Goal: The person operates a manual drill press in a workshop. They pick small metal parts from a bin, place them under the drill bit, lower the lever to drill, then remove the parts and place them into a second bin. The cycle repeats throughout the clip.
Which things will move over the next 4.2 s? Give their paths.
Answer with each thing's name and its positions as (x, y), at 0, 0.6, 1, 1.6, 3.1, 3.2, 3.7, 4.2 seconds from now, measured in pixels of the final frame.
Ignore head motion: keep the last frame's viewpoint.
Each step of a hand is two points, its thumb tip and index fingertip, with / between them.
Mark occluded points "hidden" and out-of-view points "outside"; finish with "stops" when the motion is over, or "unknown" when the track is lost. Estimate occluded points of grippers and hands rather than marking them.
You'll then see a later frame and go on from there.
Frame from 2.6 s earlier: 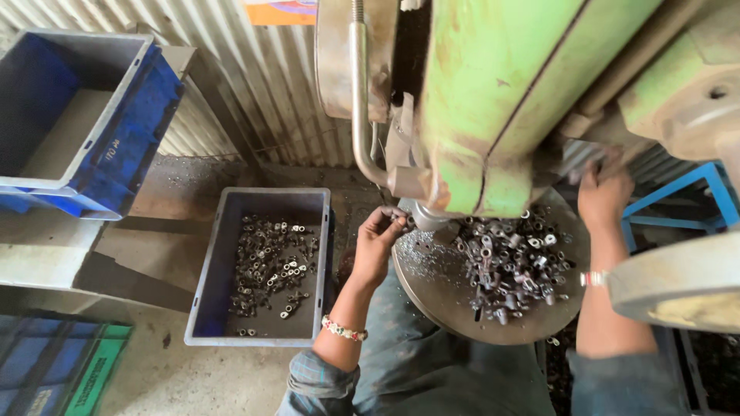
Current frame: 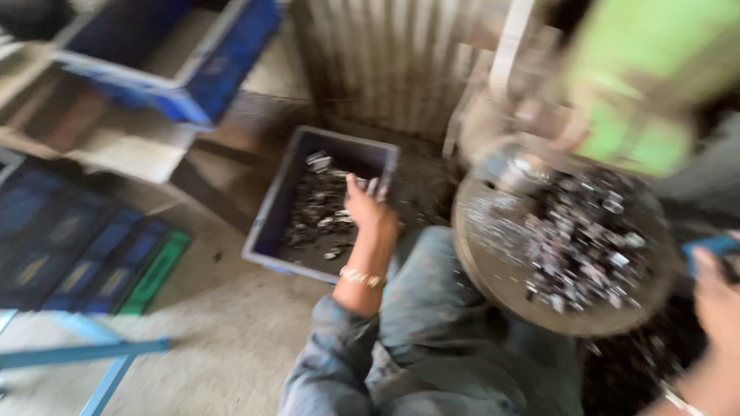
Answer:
steel feed lever of the drill press: hidden outside outside outside outside outside (714, 172) outside
small dark metal eyelet part: hidden hidden (466, 235) (473, 196) (471, 188) (473, 191) (475, 192) (413, 173)
left hand: (349, 178)/(360, 177) (521, 300)/(516, 274) (465, 225)/(460, 225) (477, 205)/(473, 190) (465, 177)/(450, 195) (467, 180)/(451, 196) (479, 185)/(478, 196) (394, 170)/(408, 178)
right hand: (680, 249)/(719, 244) (684, 252)/(729, 251) (689, 252)/(724, 249) (685, 247)/(727, 243) (692, 271)/(696, 263) (688, 267)/(699, 260) (710, 157)/(706, 161) (717, 253)/(705, 239)

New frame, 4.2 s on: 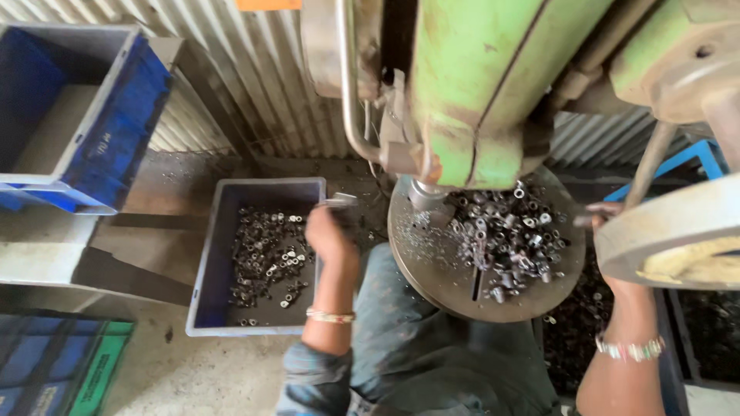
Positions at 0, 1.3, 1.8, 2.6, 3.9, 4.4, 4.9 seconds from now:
steel feed lever of the drill press: (650, 164) (639, 160) (641, 175) (616, 132) (653, 184) (604, 118) (664, 161)
small dark metal eyelet part: hidden (402, 210) (406, 214) (403, 204) (402, 207) (332, 203) (262, 199)
left hand: (321, 203)/(336, 207) (392, 215)/(402, 218) (406, 206)/(410, 216) (399, 205)/(400, 199) (400, 203)/(394, 206) (401, 194)/(406, 188) (291, 210)/(310, 209)
right hand: (609, 209)/(597, 198) (584, 209)/(605, 195) (582, 208)/(607, 195) (588, 138)/(583, 131) (606, 216)/(594, 212) (590, 95)/(584, 95) (610, 229)/(625, 208)

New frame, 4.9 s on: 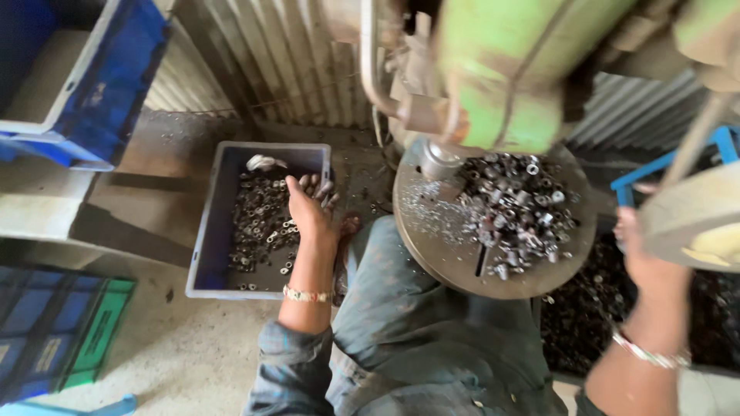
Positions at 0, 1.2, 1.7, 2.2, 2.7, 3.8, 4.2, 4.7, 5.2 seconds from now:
steel feed lever of the drill press: (691, 144) (680, 141) (676, 145) (676, 162) (664, 141) (684, 140) (680, 160) (681, 158) (656, 119)
small dark metal eyelet part: hidden (394, 183) (409, 183) (405, 180) (416, 180) (409, 173) (411, 176) (418, 185) (423, 177)
left hand: (295, 176)/(314, 176) (395, 191)/(392, 175) (400, 186)/(401, 174) (394, 178)/(400, 171) (411, 179)/(413, 175) (402, 159)/(393, 179) (401, 167)/(397, 172) (417, 174)/(422, 178) (419, 164)/(419, 177)
right hand: (624, 213)/(642, 192) (600, 196)/(631, 190) (601, 197)/(629, 189) (606, 197)/(633, 190) (606, 150)/(621, 128) (621, 200)/(628, 193) (625, 190)/(614, 186) (620, 162)/(621, 162) (598, 122)/(608, 110)

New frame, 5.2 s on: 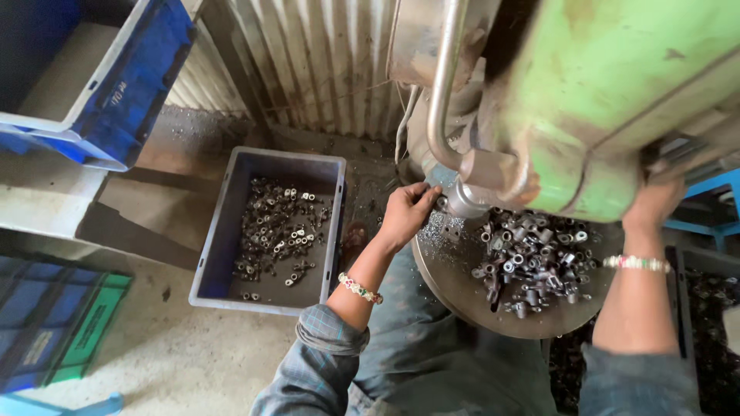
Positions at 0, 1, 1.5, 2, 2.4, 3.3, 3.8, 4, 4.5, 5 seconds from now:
steel feed lever of the drill press: (682, 165) (711, 183) outside (735, 178) outside outside outside outside outside outside
small dark metal eyelet part: (441, 202) (429, 204) (430, 252) (421, 236) hidden hidden (400, 192) (424, 190) (415, 193) (421, 194)
left hand: (439, 189)/(436, 201) (420, 193)/(421, 192) (444, 249)/(441, 242) (434, 238)/(430, 233) (452, 246)/(433, 198) (463, 247)/(457, 231) (401, 196)/(400, 190) (419, 190)/(410, 186) (432, 179)/(423, 194) (439, 182)/(424, 195)
right hand: (622, 162)/(633, 150) (647, 174)/(646, 182) (649, 250)/(668, 254) (650, 253)/(672, 240) (670, 277)/(684, 278) (663, 270)/(683, 264) (663, 273)/(683, 264) (663, 273)/(681, 265) (663, 283)/(680, 269) (667, 282)/(684, 268)

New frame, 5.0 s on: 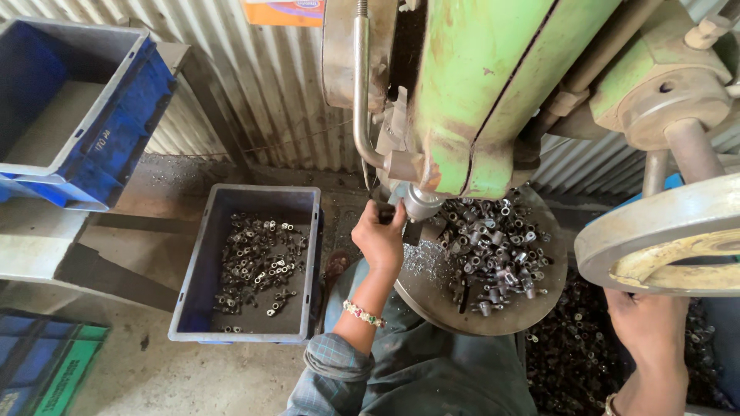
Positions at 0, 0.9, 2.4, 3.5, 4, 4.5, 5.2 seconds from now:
steel feed lever of the drill press: (654, 176) (584, 168) (628, 221) (638, 205) (639, 195) (640, 185) (622, 187)
small dark metal eyelet part: (386, 213) (398, 223) (395, 221) (270, 218) hidden hidden hidden
small dark metal eyelet part: hidden hidden hidden hidden hidden (387, 223) (401, 219)
left hand: (401, 200)/(389, 213) (399, 215)/(397, 222) (393, 216)/(395, 225) (302, 231)/(323, 229) (471, 295)/(448, 278) (386, 229)/(385, 214) (395, 221)/(399, 213)
right hand: (606, 271)/(618, 258) (551, 110)/(567, 112) (579, 244)/(597, 251) (582, 248)/(602, 248) (580, 237)/(598, 236) (580, 237)/(595, 241) (572, 211)/(582, 210)

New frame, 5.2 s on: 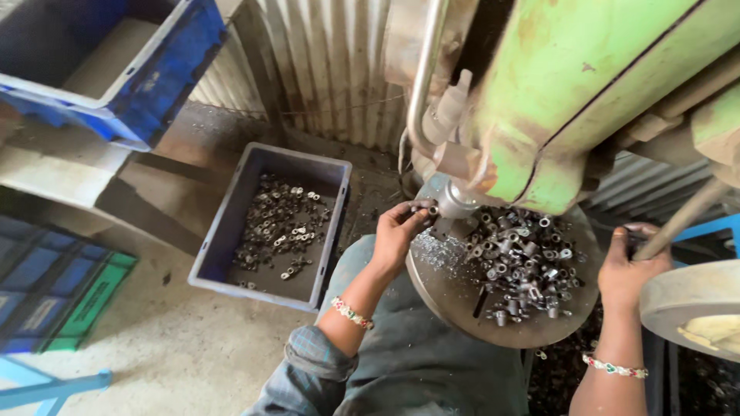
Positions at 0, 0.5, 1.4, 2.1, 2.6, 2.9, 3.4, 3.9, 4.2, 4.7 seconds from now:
steel feed lever of the drill press: (682, 220) (683, 221) (678, 211) (675, 205) (674, 200) (669, 194) (672, 187) (642, 160) (676, 204) hidden
small dark metal eyelet part: (431, 210) (434, 210) (432, 203) (433, 208) (434, 206) (430, 202) (430, 201) (433, 207) (419, 201) (419, 197)
left hand: (424, 211)/(430, 203) (427, 208)/(433, 202) (427, 200)/(429, 201) (428, 204)/(430, 203) (428, 201)/(431, 199) (425, 198)/(428, 196) (425, 199)/(428, 197) (430, 201)/(432, 203) (408, 192)/(408, 194) (415, 184)/(410, 194)
right hand: (617, 234)/(629, 236) (618, 233)/(632, 236) (614, 224)/(629, 227) (626, 205)/(631, 209) (624, 200)/(632, 202) (618, 195)/(630, 197) (618, 197)/(630, 197) (635, 107)/(657, 107) (613, 222)/(631, 220) (607, 255)/(636, 243)

